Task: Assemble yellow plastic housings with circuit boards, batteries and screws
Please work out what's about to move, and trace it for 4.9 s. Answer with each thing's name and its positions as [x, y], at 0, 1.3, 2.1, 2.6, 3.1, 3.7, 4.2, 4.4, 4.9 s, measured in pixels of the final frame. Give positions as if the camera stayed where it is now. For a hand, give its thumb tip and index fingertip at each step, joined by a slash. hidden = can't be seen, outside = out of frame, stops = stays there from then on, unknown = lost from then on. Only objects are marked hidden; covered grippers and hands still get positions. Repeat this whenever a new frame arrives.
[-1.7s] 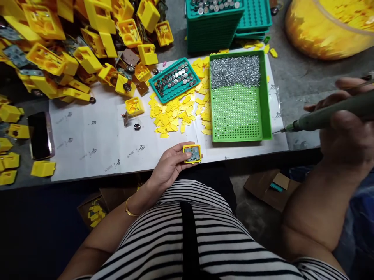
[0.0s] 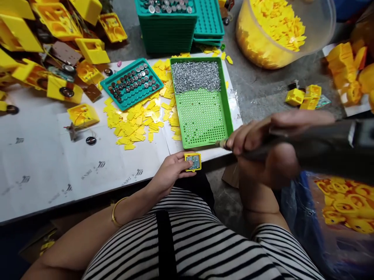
yellow plastic housing with fitted circuit board: [193, 162] [191, 161] [153, 158] [128, 152] [118, 150] [119, 149] [107, 141] [104, 139] [102, 140]
left hand: [196, 160]/[198, 154] [196, 160]/[199, 155] [155, 165]/[158, 148] [127, 160]/[131, 135] [108, 149]/[120, 137] [109, 147]/[122, 136] [96, 135]/[108, 128] [98, 135]/[103, 128] [100, 138]/[103, 131]

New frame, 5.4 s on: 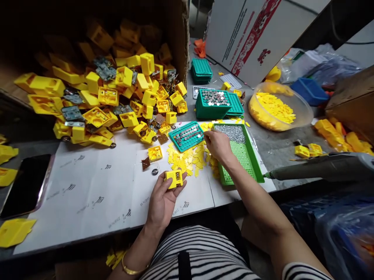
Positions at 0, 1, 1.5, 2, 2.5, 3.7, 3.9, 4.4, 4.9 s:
yellow plastic housing with fitted circuit board: [174, 179] [173, 175] [172, 177] [177, 184] [170, 174] [169, 190] [170, 193] [169, 196] [181, 195]
left hand: [173, 176]/[171, 172] [174, 172]/[175, 165] [174, 174]/[175, 167] [178, 180]/[179, 172] [169, 172]/[172, 163] [168, 191]/[167, 177] [170, 194]/[169, 182] [169, 195]/[167, 188] [176, 191]/[179, 186]
right hand: [203, 137]/[201, 138] [179, 171]/[177, 172] [179, 174]/[178, 175] [177, 181]/[178, 174] [178, 177]/[176, 176] [177, 193]/[175, 188] [177, 196]/[174, 190] [193, 181]/[194, 176] [207, 207]/[203, 202]

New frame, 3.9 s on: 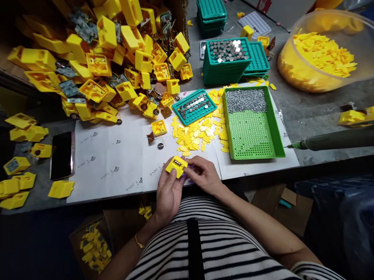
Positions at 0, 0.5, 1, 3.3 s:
yellow plastic housing with fitted circuit board: [176, 166] [176, 170] [189, 169] [204, 178]
left hand: [176, 167]/[175, 156] [176, 169]/[175, 162] [183, 165]/[187, 161] [203, 170]/[206, 168]
right hand: [183, 169]/[181, 164] [202, 156]/[203, 152] [216, 181]/[212, 177] outside

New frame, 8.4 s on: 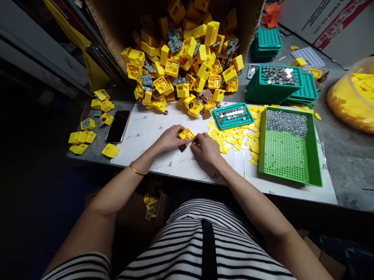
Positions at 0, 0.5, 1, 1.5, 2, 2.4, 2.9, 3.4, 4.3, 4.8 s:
open yellow plastic housing: [186, 135] [191, 151] [188, 151] [189, 154] [206, 165] [205, 166] [205, 169] [203, 169] [210, 174] [210, 180]
small brown and gray circuit board: [182, 147] [187, 155] [191, 163] [200, 150] [205, 158] [209, 165] [215, 175] [223, 172] [219, 185] hidden
small round black speaker: hidden [201, 156] [206, 153] [211, 150] [209, 168] [209, 170] [209, 172] [208, 172] [215, 175] [216, 182]
left hand: [190, 140]/[187, 134] [189, 153]/[194, 148] [188, 142]/[194, 143] [191, 140]/[194, 153] [205, 156]/[210, 155] [206, 169]/[207, 156] [206, 169]/[210, 161] [212, 171]/[204, 160] [207, 168]/[211, 163] [210, 179]/[212, 168]
right hand: [193, 144]/[194, 141] [204, 158]/[201, 155] [203, 155]/[198, 155] [211, 150]/[212, 150] [209, 169]/[210, 168] [207, 170]/[209, 170] [229, 174]/[221, 162] [221, 173]/[218, 167] [220, 188]/[216, 185] [220, 193]/[212, 187]

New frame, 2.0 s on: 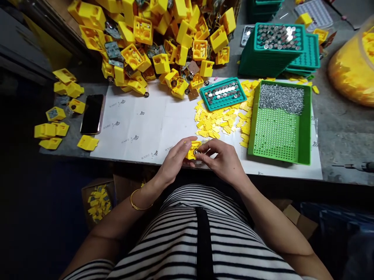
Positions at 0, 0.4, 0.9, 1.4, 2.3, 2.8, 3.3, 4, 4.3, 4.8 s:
open yellow plastic housing: [193, 150] [192, 151] [191, 154] [189, 154] [198, 159] [197, 165] [196, 170] [194, 167] [191, 163] [190, 163]
small brown and gray circuit board: [192, 142] [196, 150] [203, 160] [211, 156] [205, 170] hidden hidden [196, 181] [200, 173] [200, 171]
small round black speaker: [196, 152] [195, 155] [195, 157] [194, 157] [202, 160] [203, 167] [201, 172] [197, 169] [195, 163] [194, 164]
left hand: [191, 141]/[198, 138] [193, 154]/[195, 140] [193, 154]/[198, 145] [199, 156]/[192, 144] [194, 153]/[199, 147] [198, 165]/[201, 152] [196, 176]/[204, 156] [194, 171]/[199, 153] [193, 167]/[193, 148] [193, 167]/[192, 148]
right hand: [197, 154]/[199, 152] [195, 155]/[197, 154] [217, 159]/[208, 146] [210, 157]/[206, 152] [208, 173]/[203, 170] [207, 179]/[200, 173] [208, 186]/[201, 183] [205, 183]/[202, 182] [208, 178]/[206, 176] [205, 178]/[208, 177]

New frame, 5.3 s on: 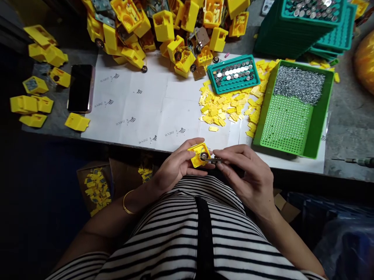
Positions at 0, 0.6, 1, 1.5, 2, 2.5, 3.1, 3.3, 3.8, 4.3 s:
open yellow plastic housing: [199, 154] [196, 155] [195, 156] [201, 156] [201, 157] [199, 158] [201, 161] [203, 160] stops
small brown and gray circuit board: [216, 160] [198, 168] [199, 168] [202, 170] [199, 169] [196, 171] [197, 174] [201, 171] [202, 173] [204, 171]
small round black speaker: [204, 156] [202, 157] [201, 158] [203, 158] [205, 159] [203, 162] [204, 166] hidden hidden hidden
left hand: [197, 151]/[205, 140] [197, 158]/[203, 141] [195, 162]/[202, 142] [196, 161]/[205, 145] [197, 156]/[204, 142] [197, 164]/[204, 145] [201, 170]/[208, 152] [203, 171]/[209, 154] [204, 170]/[210, 153] [205, 162]/[212, 153]
right hand: [219, 163]/[213, 151] [211, 177]/[200, 173] [211, 173]/[202, 173] [209, 170]/[202, 166] [211, 172]/[203, 173] [210, 177]/[198, 177] [209, 183]/[198, 179] [211, 178]/[201, 166] [210, 182]/[200, 170] [210, 173]/[204, 170]

